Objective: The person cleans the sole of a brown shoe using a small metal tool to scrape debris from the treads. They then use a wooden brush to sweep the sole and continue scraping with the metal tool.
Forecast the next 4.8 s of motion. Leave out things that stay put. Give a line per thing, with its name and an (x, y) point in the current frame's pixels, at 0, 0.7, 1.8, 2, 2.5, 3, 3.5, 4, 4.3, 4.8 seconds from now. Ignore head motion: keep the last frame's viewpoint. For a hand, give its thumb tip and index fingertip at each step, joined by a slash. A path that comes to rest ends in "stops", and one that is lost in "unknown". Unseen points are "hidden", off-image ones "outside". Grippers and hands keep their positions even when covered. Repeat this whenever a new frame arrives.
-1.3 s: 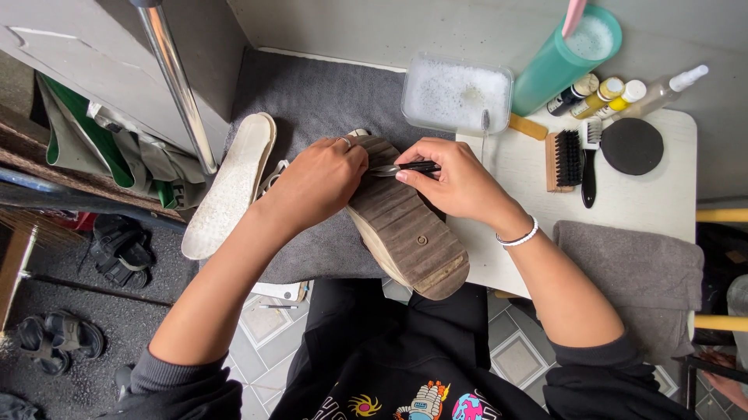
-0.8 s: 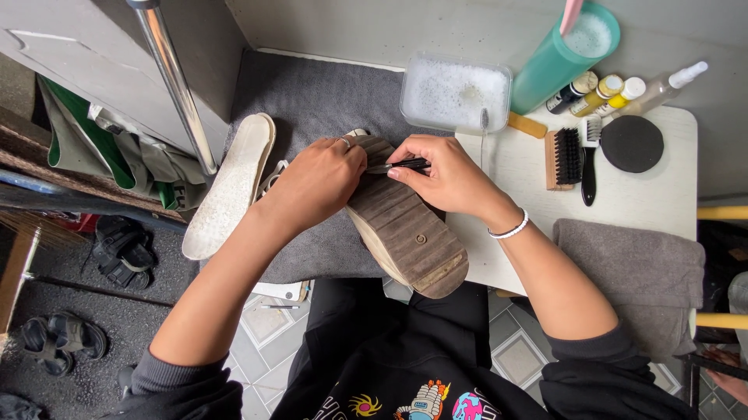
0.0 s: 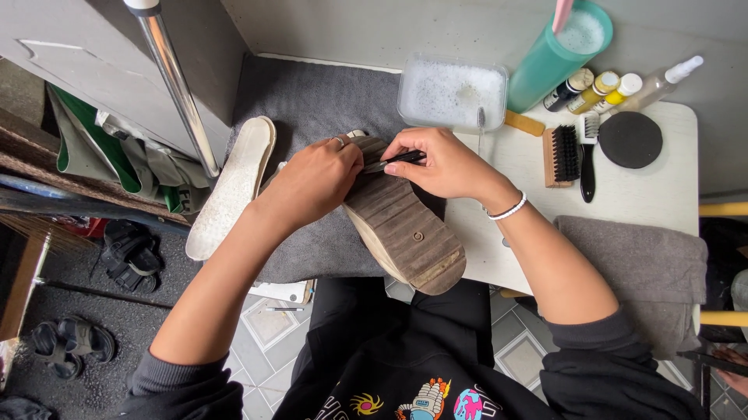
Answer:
small black-handled metal tool: (395, 161) (392, 161) (406, 156) (410, 155) (407, 158) (391, 158) stops
right hand: (389, 168)/(385, 162) (386, 169)/(381, 162) (403, 164)/(399, 155) (408, 164)/(404, 154) (404, 166)/(399, 157) (387, 166)/(381, 162) stops

